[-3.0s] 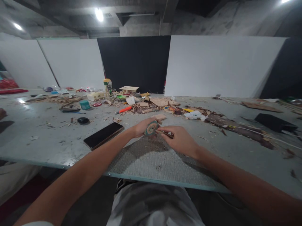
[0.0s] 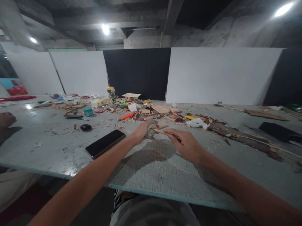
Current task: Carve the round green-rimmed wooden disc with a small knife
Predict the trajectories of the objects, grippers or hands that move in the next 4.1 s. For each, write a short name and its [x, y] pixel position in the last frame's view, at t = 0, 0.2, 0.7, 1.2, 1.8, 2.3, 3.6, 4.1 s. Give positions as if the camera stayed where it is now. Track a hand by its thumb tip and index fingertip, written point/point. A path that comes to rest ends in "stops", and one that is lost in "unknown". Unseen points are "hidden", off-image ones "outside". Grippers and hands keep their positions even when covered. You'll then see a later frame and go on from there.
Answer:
small wooden-handled carving knife: [163, 132] [163, 132] [161, 133] [160, 134] [160, 136] [162, 141] [162, 142] [163, 144]
left hand: [153, 118]/[158, 124] [150, 118]/[156, 124] [147, 118]/[156, 121] [148, 120]/[156, 121] [148, 121]/[155, 122] [151, 120]/[158, 126] [152, 123]/[158, 128] [153, 126]/[159, 132]
right hand: [169, 135]/[162, 132] [170, 136]/[163, 132] [169, 137]/[161, 132] [168, 138]/[160, 133] [166, 140]/[159, 133] [164, 146]/[155, 135] [163, 147]/[154, 138] [163, 149]/[154, 139]

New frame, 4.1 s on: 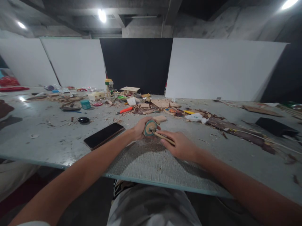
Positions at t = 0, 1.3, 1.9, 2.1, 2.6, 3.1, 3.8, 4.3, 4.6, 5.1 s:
round green-rimmed wooden disc: [151, 127] [150, 123] [153, 124] [152, 126] [152, 125] [153, 125] [150, 135] [151, 135] [150, 134] [152, 130]
small wooden-handled carving knife: [162, 137] [161, 133] [160, 129] [160, 134] [160, 130] [163, 128] [164, 135] [161, 133] stops
left hand: [153, 119]/[159, 125] [149, 116]/[157, 117] [153, 112]/[163, 117] [152, 113]/[163, 120] [154, 115]/[161, 116] [153, 117]/[163, 118] [157, 126]/[160, 136] [157, 128]/[162, 135] [156, 126]/[161, 134] [156, 121]/[161, 129]
right hand: [162, 141]/[154, 132] [162, 136]/[154, 129] [164, 134]/[160, 137] [164, 137]/[160, 139] [164, 136]/[158, 130] [166, 132]/[160, 126] [164, 137]/[155, 131] [163, 137]/[161, 136] [163, 134]/[162, 136] [162, 133]/[162, 135]

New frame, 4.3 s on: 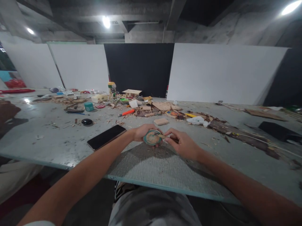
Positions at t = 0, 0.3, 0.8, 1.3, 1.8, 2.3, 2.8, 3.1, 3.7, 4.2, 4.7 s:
round green-rimmed wooden disc: [153, 137] [152, 137] [154, 133] [155, 129] [155, 127] [155, 126] [155, 127] [156, 129] [157, 124] [156, 125] [154, 125]
small wooden-handled carving knife: [163, 136] [162, 136] [162, 134] [164, 135] [166, 134] [164, 136] [164, 135] [165, 135] [177, 129] [162, 131] [165, 129]
left hand: [159, 130]/[164, 138] [158, 129]/[164, 137] [159, 124]/[163, 132] [159, 122]/[162, 126] [159, 118]/[164, 122] [157, 116]/[164, 121] [158, 116]/[165, 122] [159, 117]/[164, 123] [158, 115]/[164, 117] [157, 115]/[163, 119] [160, 120]/[161, 117]
right hand: [165, 140]/[163, 139] [165, 136]/[164, 139] [164, 136]/[164, 138] [165, 134]/[170, 137] [164, 137]/[163, 133] [164, 140]/[161, 133] [165, 139]/[160, 131] [164, 138]/[159, 132] [172, 126]/[172, 129] [162, 136]/[160, 130] [164, 131]/[162, 128]

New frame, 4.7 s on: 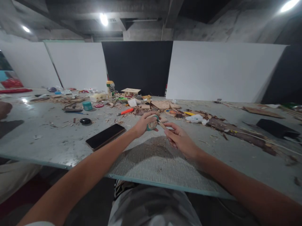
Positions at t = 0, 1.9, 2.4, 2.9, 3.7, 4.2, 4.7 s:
left hand: [158, 119]/[160, 116] [152, 111]/[160, 114] [152, 113]/[160, 113] [153, 113]/[160, 115] stops
right hand: [163, 129]/[161, 127] [162, 129]/[161, 127] [163, 129]/[162, 135] stops

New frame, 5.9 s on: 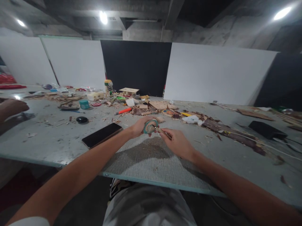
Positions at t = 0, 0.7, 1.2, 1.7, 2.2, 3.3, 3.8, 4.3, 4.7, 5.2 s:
right hand: [161, 134]/[158, 136] [161, 130]/[157, 136] [159, 132]/[158, 139] [160, 133]/[158, 139] [159, 133]/[158, 139] [160, 131]/[159, 142] [163, 131]/[163, 139] stops

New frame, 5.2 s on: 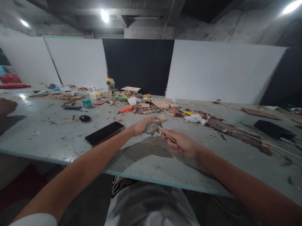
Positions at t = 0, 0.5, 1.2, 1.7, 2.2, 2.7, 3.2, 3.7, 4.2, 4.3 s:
round green-rimmed wooden disc: [152, 127] [153, 128] [153, 128] [154, 125] [154, 123] [154, 124] [154, 124] [153, 121] [155, 126] [154, 125]
small wooden-handled carving knife: [166, 133] [164, 135] [165, 136] [158, 133] [159, 132] [159, 132] [158, 132] [159, 130] [165, 134] [164, 133]
left hand: [158, 120]/[162, 124] [159, 120]/[162, 124] [158, 118]/[161, 123] [157, 115]/[163, 120] [154, 114]/[161, 114] [155, 114]/[160, 115] [155, 114]/[160, 115] [155, 112]/[159, 113] [160, 117]/[165, 123] [158, 117]/[162, 122]
right hand: [164, 128]/[164, 140] [162, 130]/[162, 141] [162, 130]/[163, 142] [159, 136]/[161, 142] [161, 135]/[164, 143] [162, 136]/[162, 138] [160, 136]/[161, 141] [162, 134]/[163, 135] stops

